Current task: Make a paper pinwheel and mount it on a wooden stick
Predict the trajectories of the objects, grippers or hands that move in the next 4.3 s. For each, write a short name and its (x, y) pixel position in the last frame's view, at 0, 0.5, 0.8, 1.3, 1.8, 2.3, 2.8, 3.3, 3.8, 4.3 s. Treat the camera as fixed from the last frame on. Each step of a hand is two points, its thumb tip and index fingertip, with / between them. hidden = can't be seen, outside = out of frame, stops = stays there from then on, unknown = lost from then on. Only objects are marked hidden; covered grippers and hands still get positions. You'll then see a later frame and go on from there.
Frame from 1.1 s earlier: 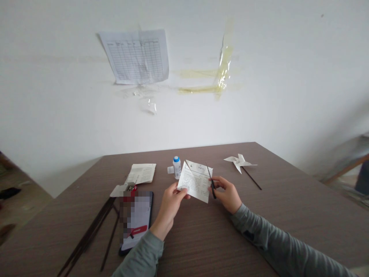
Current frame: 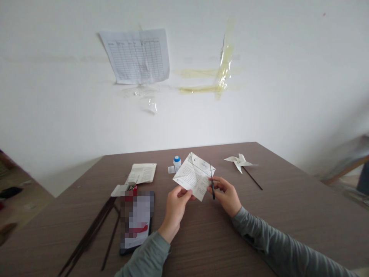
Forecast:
square of printed paper with diagonal cuts: (194, 175) (183, 168) (180, 167) stops
black-handled scissors: (213, 185) (208, 188) (206, 193) (204, 200) (202, 203) stops
left hand: (197, 189)/(192, 191) (186, 182)/(182, 186) (185, 180)/(180, 184) stops
right hand: (204, 186)/(207, 180) (201, 189)/(200, 188) (199, 198)/(199, 196) (197, 208)/(199, 206) (195, 213)/(197, 209) stops

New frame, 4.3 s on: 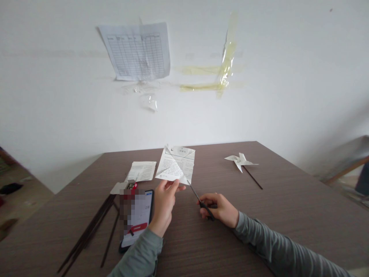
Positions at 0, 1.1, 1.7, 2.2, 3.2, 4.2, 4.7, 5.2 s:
square of printed paper with diagonal cuts: (176, 164) (178, 164) (179, 165) (179, 165) hidden (182, 167) (183, 166) (185, 168)
right hand: (194, 213)/(195, 208) (192, 211)/(195, 207) (192, 209)/(195, 206) (193, 209)/(195, 206) (193, 207)/(194, 204) (193, 205)/(193, 202) stops

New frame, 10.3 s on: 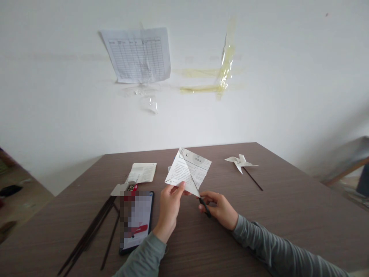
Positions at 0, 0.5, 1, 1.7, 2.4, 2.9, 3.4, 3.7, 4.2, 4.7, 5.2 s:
square of printed paper with diagonal cuts: (189, 171) (185, 171) (193, 189) (197, 194) stops
black-handled scissors: (201, 199) (202, 199) (206, 190) (205, 194) (204, 195) (203, 194) (197, 195) (196, 195) (192, 194) (164, 188) (161, 182)
left hand: (189, 180)/(185, 187) (183, 181)/(182, 183) (185, 193)/(187, 193) (186, 200)/(189, 194) (188, 201)/(192, 195) (188, 201)/(193, 195) (188, 201)/(194, 200) (193, 205)/(197, 207) (184, 202)/(191, 206) (153, 193)/(159, 197) (151, 187)/(156, 192)
right hand: (194, 207)/(195, 202) (198, 209)/(196, 202) (204, 199)/(202, 194) (208, 197)/(205, 195) (206, 195)/(204, 198) (217, 196)/(212, 199) (204, 198)/(203, 200) (201, 201)/(200, 203) (204, 203)/(196, 193) stops

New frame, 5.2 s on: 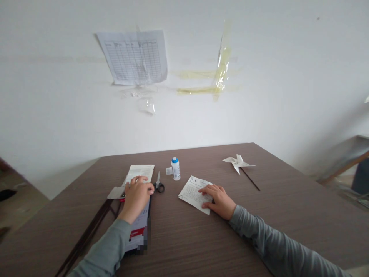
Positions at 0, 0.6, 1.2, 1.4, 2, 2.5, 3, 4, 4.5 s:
square of printed paper with diagonal cuts: (197, 194) (195, 196) (194, 198) (193, 198) (187, 199) stops
glue bottle with blue top: (176, 168) (176, 168) (176, 168) (176, 168) (176, 168) (176, 168) (174, 170) (188, 168) (199, 177)
left hand: (148, 189)/(153, 194) (149, 187)/(154, 191) (185, 205)/(188, 192) (184, 206)/(187, 193) (175, 206)/(176, 194) (166, 204)/(168, 194) (167, 204)/(169, 194) (170, 203)/(175, 193) (177, 207)/(182, 198)
right hand: (203, 205)/(196, 194) (200, 206)/(196, 203) (201, 203)/(193, 190) (199, 205)/(193, 191) (198, 192)/(190, 183) (184, 181)/(172, 172) (183, 182)/(169, 175) (192, 182)/(181, 173) (203, 188)/(194, 183)

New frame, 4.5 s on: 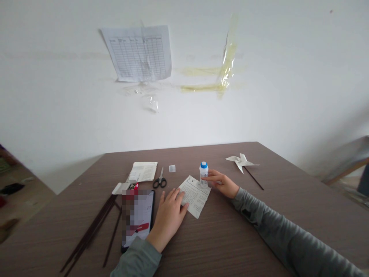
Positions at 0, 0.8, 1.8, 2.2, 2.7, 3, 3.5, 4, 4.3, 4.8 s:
glue bottle with blue top: (204, 174) (213, 172) (208, 177) (205, 179) (203, 180) (203, 180) (203, 180) (204, 179) (215, 170) (213, 172)
left hand: (182, 203)/(186, 195) (187, 206)/(188, 196) (190, 207)/(191, 196) (191, 208)/(192, 195) (191, 208)/(192, 193) (191, 208)/(192, 194) (192, 208)/(192, 194) (192, 208)/(192, 194) (192, 208)/(192, 194) (189, 207)/(191, 193)
right hand: (208, 185)/(199, 180) (212, 177)/(207, 167) (199, 182)/(202, 182) (196, 184)/(201, 184) (196, 185)/(201, 186) (197, 185)/(201, 186) (195, 186)/(201, 186) (196, 185)/(201, 185) (206, 173)/(207, 172) (211, 174)/(208, 166)

